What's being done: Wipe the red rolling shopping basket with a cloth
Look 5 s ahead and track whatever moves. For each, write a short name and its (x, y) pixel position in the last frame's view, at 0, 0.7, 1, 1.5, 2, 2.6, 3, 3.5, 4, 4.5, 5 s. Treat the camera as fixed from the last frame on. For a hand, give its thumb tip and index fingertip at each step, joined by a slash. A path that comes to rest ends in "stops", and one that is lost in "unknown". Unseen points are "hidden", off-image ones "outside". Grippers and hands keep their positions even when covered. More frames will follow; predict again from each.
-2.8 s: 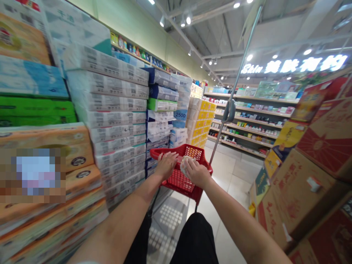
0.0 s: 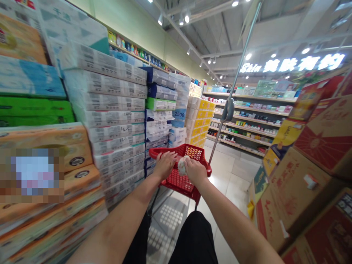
whitish cleaning cloth: (183, 165) (182, 164) (181, 165) (182, 165) (183, 165) (195, 173) (198, 175) (190, 172) (170, 163) (170, 173) (174, 174)
left hand: (175, 159)/(177, 155) (176, 160)/(178, 155) (176, 160)/(178, 155) (176, 161)/(178, 155) (177, 161)/(178, 156) (197, 177)/(200, 165) (197, 173)/(197, 170) (194, 166)/(192, 170) (174, 160)/(175, 163) (170, 174)/(174, 171) (175, 166)/(177, 168)
right hand: (185, 164)/(186, 160) (185, 167)/(185, 160) (185, 169)/(183, 161) (187, 164)/(187, 162) (185, 172)/(182, 162) (201, 169)/(197, 164) (206, 175)/(203, 171) (196, 174)/(195, 169) (177, 177)/(180, 171) (178, 183)/(178, 171) (179, 183)/(180, 169)

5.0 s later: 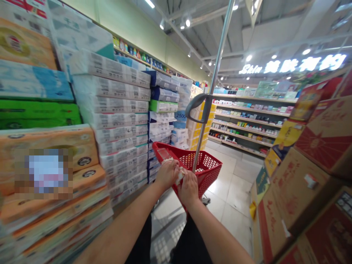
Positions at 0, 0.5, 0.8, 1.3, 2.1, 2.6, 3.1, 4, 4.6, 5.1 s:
red rolling shopping basket: (191, 168) (191, 168) (191, 168) (197, 172) stops
whitish cleaning cloth: (177, 172) (176, 169) (173, 167) (167, 163) (178, 167) (177, 170) (177, 170) (178, 172) stops
left hand: (178, 165)/(179, 167) (180, 166)/(181, 169) (178, 168)/(179, 171) (167, 166)/(172, 167) (181, 165)/(177, 170) (179, 170)/(177, 172) stops
right hand: (182, 182)/(182, 168) (183, 180)/(182, 168) (181, 179)/(179, 169) (173, 183)/(172, 170) (189, 180)/(192, 172) stops

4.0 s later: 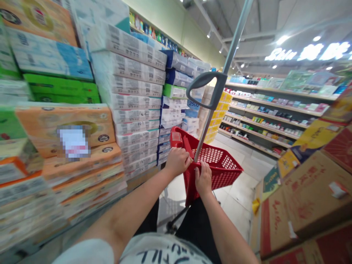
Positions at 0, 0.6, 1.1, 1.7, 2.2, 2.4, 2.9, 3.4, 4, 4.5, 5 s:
red rolling shopping basket: (207, 164) (208, 165) (206, 164) (207, 165) (204, 163) (203, 161) (204, 164) (202, 163) (192, 159) (192, 157) (192, 156)
whitish cleaning cloth: (188, 159) (188, 161) (188, 161) (187, 157) (187, 162) (187, 164) (185, 165) (185, 168) (171, 158) (168, 156) (169, 153)
left hand: (190, 158)/(187, 160) (189, 160)/(188, 160) (189, 160)/(188, 160) (190, 158)/(186, 160) (188, 163)/(187, 164) (188, 164)/(187, 165) (188, 166)/(186, 166) (187, 170)/(186, 168) (170, 163)/(174, 157) (162, 163)/(170, 157) (167, 156)/(171, 152)
right hand: (198, 169)/(200, 161) (198, 169)/(200, 162) (198, 169)/(200, 162) (198, 169)/(199, 162) (197, 172)/(198, 163) (196, 173)/(198, 165) (197, 175)/(198, 166) (196, 177)/(198, 168) (185, 171)/(188, 162) (182, 169)/(186, 160) (182, 169)/(187, 160)

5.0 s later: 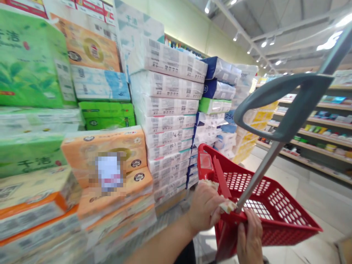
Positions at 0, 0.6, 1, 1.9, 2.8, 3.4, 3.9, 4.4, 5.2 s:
red rolling shopping basket: (254, 205) (263, 202) (269, 210) (279, 221) (281, 223) (281, 219) (281, 218) (288, 222) (294, 229)
whitish cleaning cloth: (223, 204) (227, 193) (238, 204) (239, 212) (241, 208) (242, 204) (240, 203) (240, 200) (241, 195)
left hand: (221, 210)/(226, 203) (233, 199)/(228, 197) (234, 210)/(238, 201) (237, 218)/(242, 212) (246, 214)/(243, 212) (250, 206)/(241, 206) (247, 205)/(240, 204) (247, 216)/(253, 212) (246, 202)/(246, 198)
right hand: (240, 226)/(245, 209) (247, 216)/(248, 202) (255, 226)/(257, 211) (259, 233)/(261, 217) (259, 232)/(261, 215) (259, 229)/(261, 212) (257, 226)/(259, 210) (263, 228)/(265, 212) (262, 227)/(265, 211)

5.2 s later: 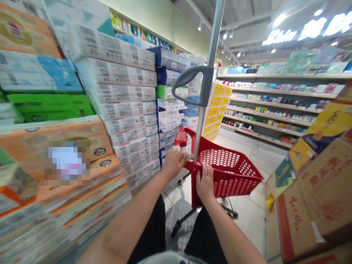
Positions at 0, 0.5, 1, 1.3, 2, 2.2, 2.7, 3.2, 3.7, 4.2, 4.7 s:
left hand: (186, 158)/(188, 157) (185, 163)/(187, 160) (183, 161)/(186, 158) (184, 160)/(185, 158) (182, 161)/(185, 158) (184, 159)/(185, 158) (184, 163)/(188, 159) (183, 161)/(187, 157) (181, 160)/(185, 157) (180, 157)/(182, 156) (179, 160)/(183, 155)
right hand: (199, 172)/(202, 163) (199, 174)/(201, 164) (198, 172)/(200, 162) (198, 173)/(200, 163) (197, 172)/(199, 162) (197, 172)/(199, 162) (196, 172)/(199, 162) (195, 173)/(198, 161) (195, 173)/(197, 161) stops

